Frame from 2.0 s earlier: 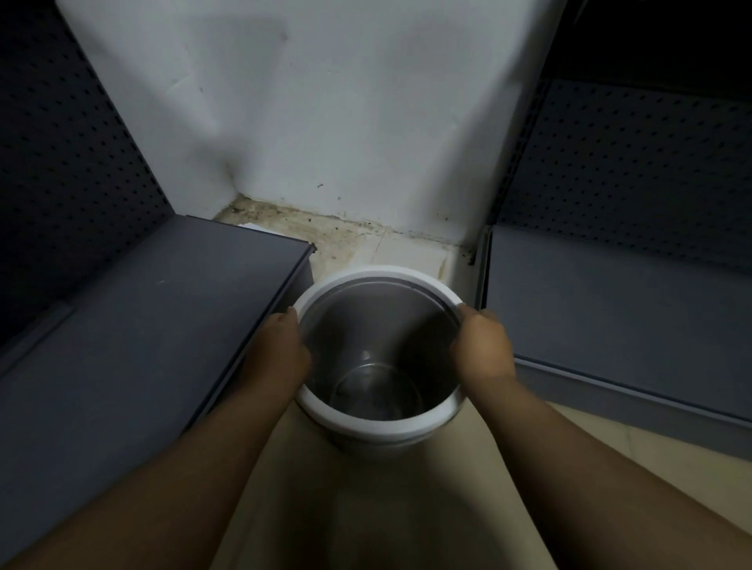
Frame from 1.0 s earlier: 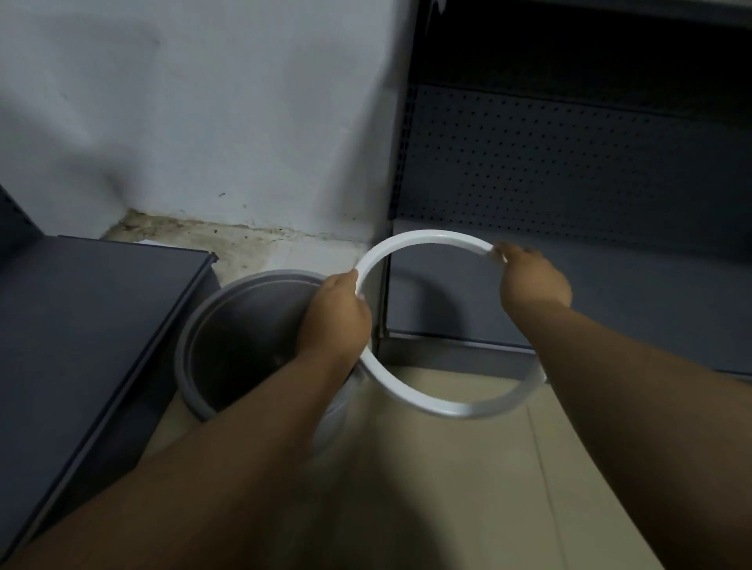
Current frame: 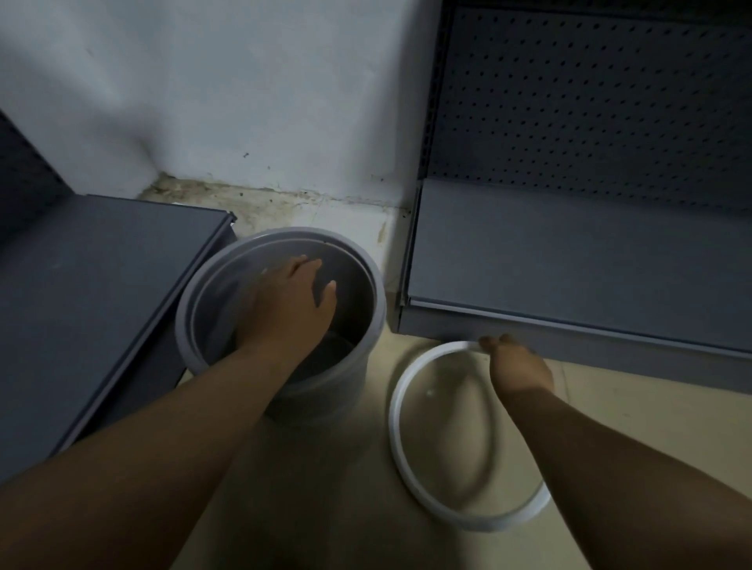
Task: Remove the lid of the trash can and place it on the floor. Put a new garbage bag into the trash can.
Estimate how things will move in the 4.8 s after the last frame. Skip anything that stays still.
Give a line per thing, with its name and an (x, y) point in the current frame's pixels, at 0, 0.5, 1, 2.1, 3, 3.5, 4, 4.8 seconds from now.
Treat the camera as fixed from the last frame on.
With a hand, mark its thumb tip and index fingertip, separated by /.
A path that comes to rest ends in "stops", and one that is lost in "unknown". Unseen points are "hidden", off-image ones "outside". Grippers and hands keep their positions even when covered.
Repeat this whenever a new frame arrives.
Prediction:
white ring-shaped trash can lid: (476, 435) (444, 414) stops
left hand: (331, 279)/(315, 255) (312, 265)/(295, 247) outside unknown
right hand: (500, 349)/(482, 333) (470, 335)/(461, 322) (428, 88)/(413, 88) unknown

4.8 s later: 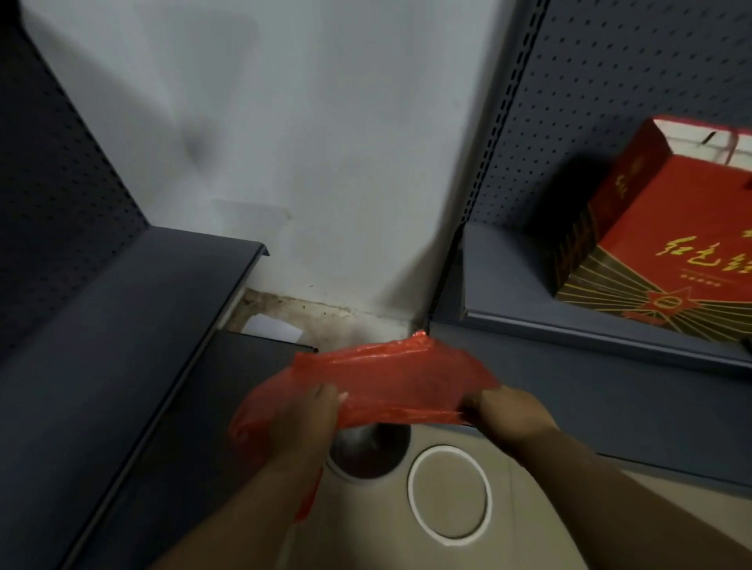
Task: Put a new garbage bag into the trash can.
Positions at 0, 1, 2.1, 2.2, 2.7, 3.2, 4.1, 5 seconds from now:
red plastic garbage bag: (367, 385) (374, 448) (361, 447) (359, 446) (357, 453) (361, 457) (362, 448) (360, 429)
left hand: (342, 393)/(336, 417) (355, 411)/(350, 417) (347, 433)/(347, 425) (348, 433)/(347, 427) (345, 444)/(341, 436) (343, 416)/(341, 423) (349, 403)/(347, 401) (356, 403)/(353, 377)
right hand: (459, 409)/(450, 406) (406, 408)/(399, 400) (381, 421)/(372, 375) (379, 422)/(370, 375) (374, 453)/(366, 409) (391, 444)/(384, 419) (372, 424)/(379, 397) (383, 397)/(380, 378)

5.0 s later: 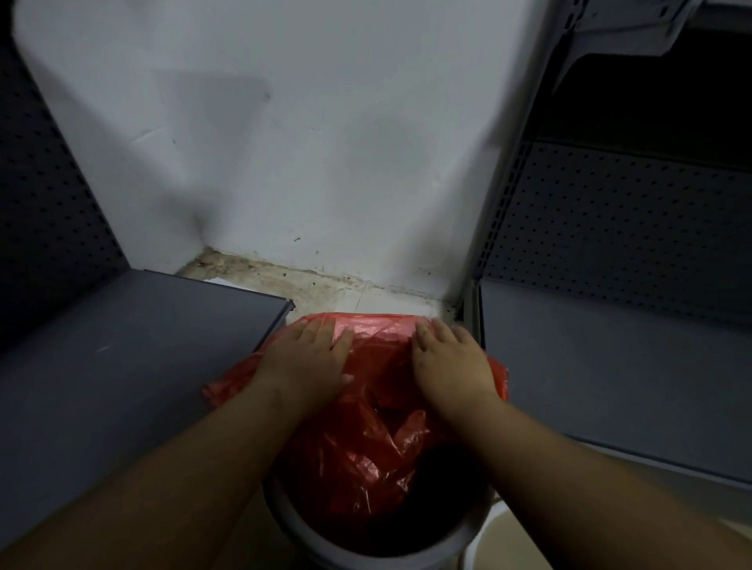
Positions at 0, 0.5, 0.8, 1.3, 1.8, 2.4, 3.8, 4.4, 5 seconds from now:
red plastic garbage bag: (364, 411) (362, 422) (368, 423) (374, 429) (375, 442) (392, 453) (374, 463) (378, 452) (382, 458)
left hand: (356, 366)/(354, 315) (356, 352)/(349, 317) (334, 352)/(330, 331) (315, 364)/(321, 353) (301, 381)/(314, 373) (380, 430)/(379, 404) (376, 564)/(378, 495) (351, 529)/(338, 472) (380, 497)/(374, 439)
right hand: (416, 357)/(408, 322) (398, 347)/(404, 323) (418, 353)/(421, 321) (444, 362)/(442, 335) (422, 420)/(416, 367) (452, 477)/(422, 451) (440, 475)/(420, 450) (445, 481)/(421, 435) (421, 440)/(410, 408)

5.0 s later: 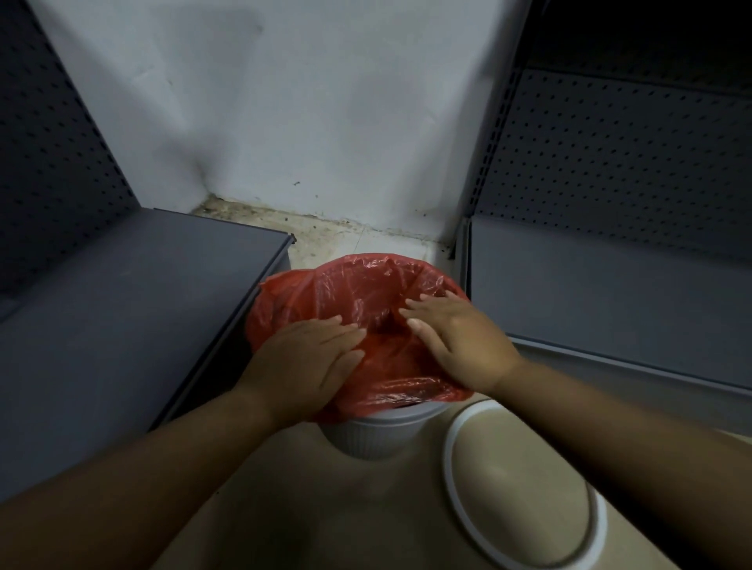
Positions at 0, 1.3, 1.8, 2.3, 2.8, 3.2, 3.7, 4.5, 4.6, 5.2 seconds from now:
red plastic garbage bag: (369, 335) (370, 346) (369, 343) (372, 350) stops
left hand: (363, 347)/(364, 326) (353, 321)/(338, 283) (288, 291)/(289, 287) (262, 326)/(283, 342) (268, 299)/(304, 307) (244, 318)/(275, 320) (335, 339)/(329, 305) (413, 376)/(381, 373) (409, 375)/(378, 376) (356, 328)/(334, 297)
right hand: (400, 318)/(395, 304) (401, 305)/(417, 263) (456, 287)/(466, 281) (474, 307)/(434, 322) (479, 307)/(429, 319) (494, 317)/(438, 333) (443, 327)/(447, 291) (423, 322)/(415, 309) (420, 321)/(413, 309) (432, 389)/(418, 346)

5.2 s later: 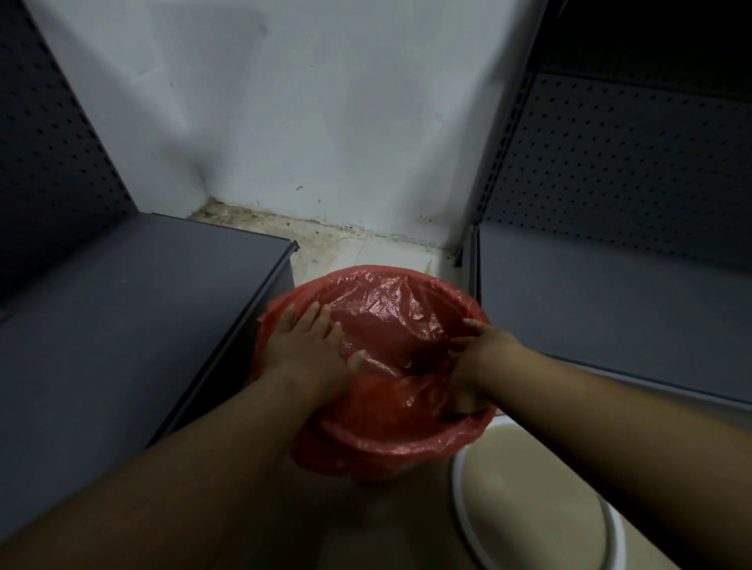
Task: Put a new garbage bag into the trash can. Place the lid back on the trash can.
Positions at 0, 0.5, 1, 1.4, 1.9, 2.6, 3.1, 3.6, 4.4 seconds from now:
white ring-shaped trash can lid: (538, 504) (538, 504) (538, 504) (538, 504) (538, 504) (538, 504) (538, 504) (546, 513) (642, 483)
left hand: (364, 345)/(340, 310) (359, 332)/(351, 292) (355, 336)/(338, 298) (323, 320)/(299, 288) (311, 323)/(290, 297) (430, 318)/(405, 277) (396, 333)/(367, 293) (392, 329)/(365, 288) (384, 287)/(360, 257)
right hand: (444, 409)/(428, 361) (406, 341)/(395, 307) (423, 345)/(414, 303) (427, 328)/(445, 289) (423, 333)/(437, 298) (538, 392)/(521, 358) (513, 430)/(501, 400) (506, 415)/(502, 408) (572, 326)/(552, 324)

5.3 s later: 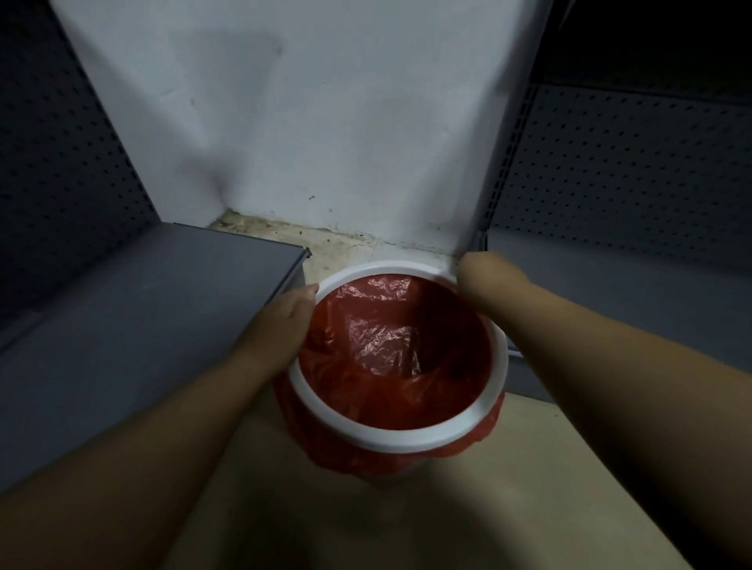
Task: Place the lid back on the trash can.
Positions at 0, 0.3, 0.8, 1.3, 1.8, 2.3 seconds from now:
left hand: (312, 286)/(324, 279) (330, 291)/(331, 272) (344, 306)/(340, 282) (366, 336)/(361, 308) (392, 373)/(389, 340) (362, 295)/(354, 270)
right hand: (470, 287)/(474, 295) (430, 288)/(433, 281) (433, 295)/(437, 270) (420, 342)/(428, 303) (415, 374)/(416, 339) (406, 294)/(412, 262)

